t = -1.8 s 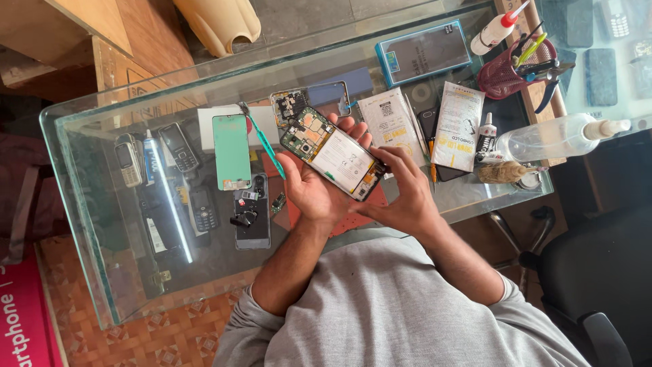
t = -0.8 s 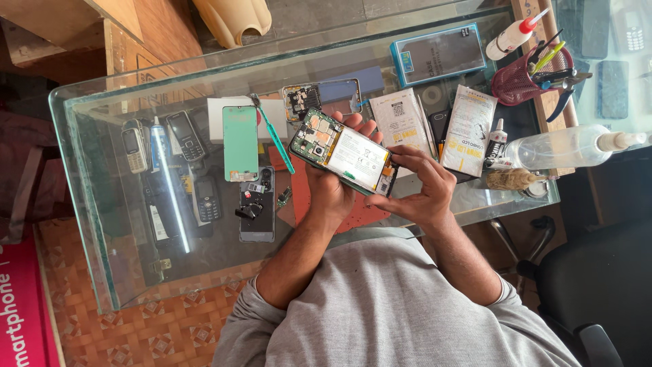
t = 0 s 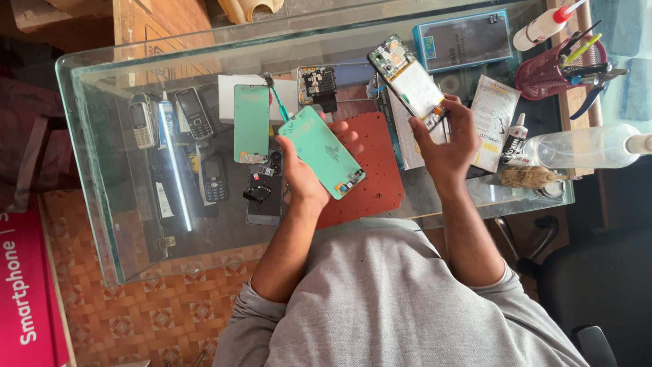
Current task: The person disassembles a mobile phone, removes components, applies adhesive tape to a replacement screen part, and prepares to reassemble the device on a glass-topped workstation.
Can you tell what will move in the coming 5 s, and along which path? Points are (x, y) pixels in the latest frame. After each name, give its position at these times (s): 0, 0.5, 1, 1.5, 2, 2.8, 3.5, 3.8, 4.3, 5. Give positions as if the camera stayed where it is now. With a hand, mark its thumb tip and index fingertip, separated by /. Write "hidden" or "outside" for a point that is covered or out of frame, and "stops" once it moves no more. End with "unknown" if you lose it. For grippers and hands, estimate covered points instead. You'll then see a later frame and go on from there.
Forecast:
opened phone body with white battery: (410, 82) (405, 82) (353, 92) stops
green-backed replacement screen: (322, 152) (307, 179) (320, 175) (322, 175) (325, 167) (331, 168) (348, 160) (333, 166) stops
roll of white tape: hidden hidden hidden hidden hidden hidden (431, 200) (455, 239) (445, 181) (424, 181)
left hand: (276, 135)/(323, 113) (304, 156)/(307, 147) (326, 162)/(313, 142) (335, 163)/(312, 135) (341, 169)/(318, 148) (342, 177)/(320, 157) (384, 173)/(373, 161) (450, 232)/(470, 195) (433, 177)/(446, 160) (419, 185)/(418, 164)
right hand: (411, 121)/(440, 103) (400, 114)/(426, 102) (352, 147)/(368, 119) (452, 178)/(452, 170) (446, 142)/(449, 133) (442, 140)/(448, 128) (422, 209)/(431, 194) (442, 246)/(452, 226) (458, 196)/(451, 182) (438, 197)/(423, 187)

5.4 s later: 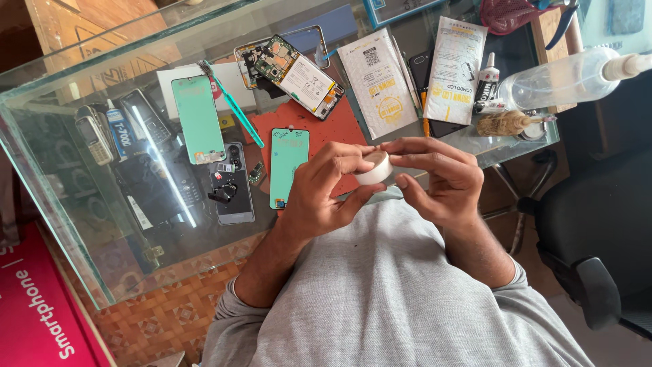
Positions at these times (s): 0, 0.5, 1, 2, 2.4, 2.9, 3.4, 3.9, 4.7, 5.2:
roll of white tape: (373, 168) (381, 168) (382, 163) (415, 171) (416, 179) (420, 174) (421, 172) (424, 173) (423, 173) (417, 174)
left hand: (384, 190)/(368, 166) (393, 189)/(377, 173) (395, 184)/(383, 172) (417, 187)/(418, 169) (413, 186)/(411, 174) (412, 183)/(422, 166) (412, 179)/(417, 166) (418, 183)/(421, 170) (413, 185)/(418, 170) (410, 183)/(410, 172)
right hand: (397, 173)/(394, 157) (399, 163)/(397, 156) (405, 168)/(411, 161) (431, 162)/(436, 163) (445, 159)/(453, 157) (452, 156)/(468, 160) (435, 154)/(430, 165) (452, 154)/(440, 166) (445, 153)/(438, 163) (438, 156)/(437, 161)

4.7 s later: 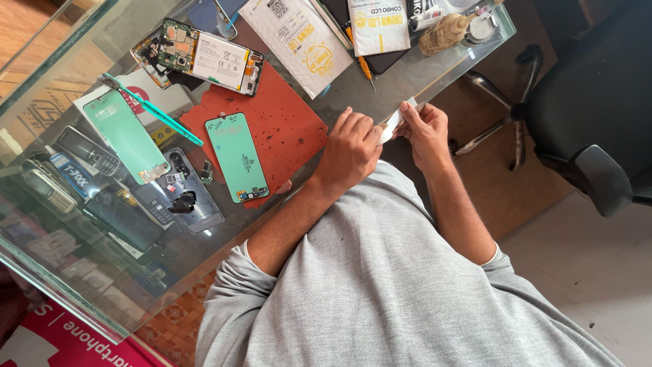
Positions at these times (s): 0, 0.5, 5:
right hand: (406, 103)/(403, 115) (400, 108)/(401, 114) outside

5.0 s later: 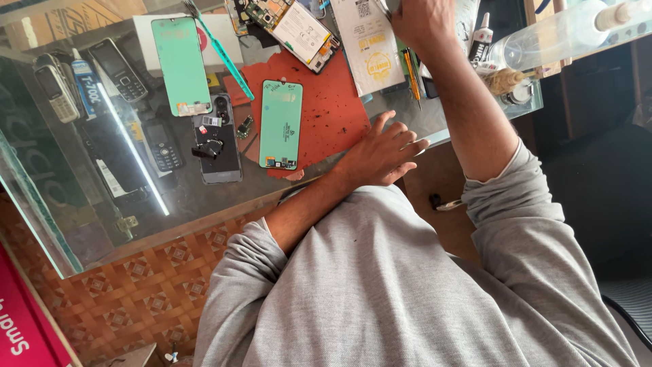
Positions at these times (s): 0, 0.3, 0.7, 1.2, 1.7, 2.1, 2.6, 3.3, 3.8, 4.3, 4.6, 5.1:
roll of white tape: (418, 150) (418, 150) (417, 145) (417, 138) (425, 137) (425, 138) (432, 137) (371, 132) (436, 135) (440, 87) stops
thin metal blade tool: hidden hidden (384, 92) (468, 132) (471, 160) (464, 165) (508, 164) (447, 145) (454, 164) (452, 145) (480, 168) (403, 88)
left hand: (412, 167)/(426, 140) (412, 167)/(427, 141) (411, 165)/(420, 140) (410, 152)/(426, 136) (408, 153)/(425, 136) (408, 152)/(424, 133) (417, 154)/(425, 135) (382, 141)/(361, 134) (417, 144)/(410, 132) (402, 135)/(403, 137) (398, 135)/(398, 142) (383, 127)/(384, 133)
right hand: (400, 15)/(404, 11) outside (399, 75)/(413, 74) (439, 117)/(448, 117) (444, 146)/(450, 147) (442, 150)/(448, 153) (488, 147)/(488, 145) (427, 142)/(419, 138) (429, 151)/(435, 142) (441, 130)/(435, 129) (482, 160)/(486, 153) (410, 116)/(398, 92)

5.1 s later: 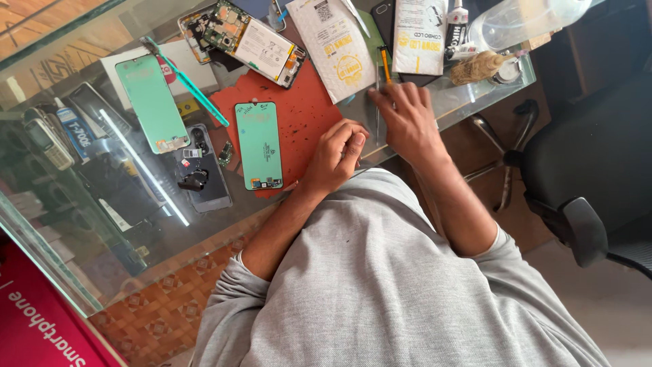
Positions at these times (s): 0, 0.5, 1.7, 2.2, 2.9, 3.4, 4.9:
green-backed replacement screen: (259, 146) (259, 146) (259, 146) (259, 146) (259, 146) (259, 146) (203, 188)
short strip of white tape: (425, 128) (425, 128) (430, 129) (394, 139) (329, 158) (309, 150) (370, 65)
left hand: (362, 134)/(365, 139) (349, 139)/(356, 141) (267, 152)/(280, 151) (322, 157)/(336, 161) (325, 154)/(328, 137) (303, 159)/(295, 139) (217, 212)/(202, 196)
right hand: (391, 116)/(374, 93) (443, 136)/(442, 120) (445, 124)/(447, 119) (427, 157)/(417, 142) (351, 165)/(343, 164) (322, 148)/(325, 142) (385, 69)/(389, 69)

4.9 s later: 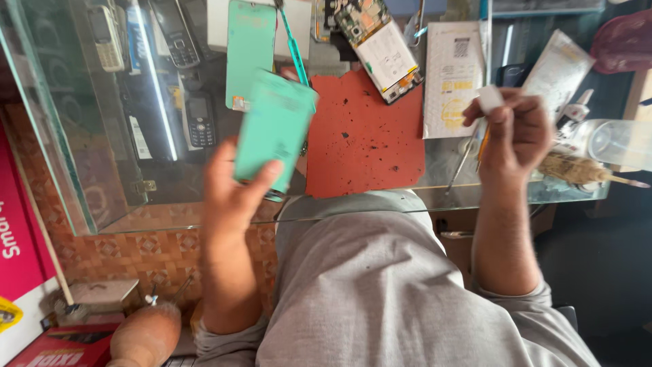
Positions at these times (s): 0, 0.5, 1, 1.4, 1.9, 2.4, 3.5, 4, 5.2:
green-backed replacement screen: (274, 135) (24, 270) (202, 175) (356, 194) (385, 195) stops
short strip of white tape: (490, 99) (466, 106) (439, 113) (389, 142) (386, 137) (388, 139) (392, 142) (394, 144) (401, 146)
left hand: (277, 163)/(265, 141) (61, 265)/(48, 231) (173, 195)/(130, 161) (361, 177)/(352, 150) (383, 165)/(379, 140) (375, 146)/(379, 132) (378, 145)/(380, 144) (382, 149)/(384, 146) (384, 149)/(389, 147)
right hand: (503, 109)/(499, 111) (641, 76)/(639, 69) (458, 123)/(463, 119) (406, 138)/(406, 131) (405, 140)/(405, 132) (404, 142)/(406, 135) (410, 141)/(411, 134) (418, 146)/(413, 137) (419, 151)/(426, 151)

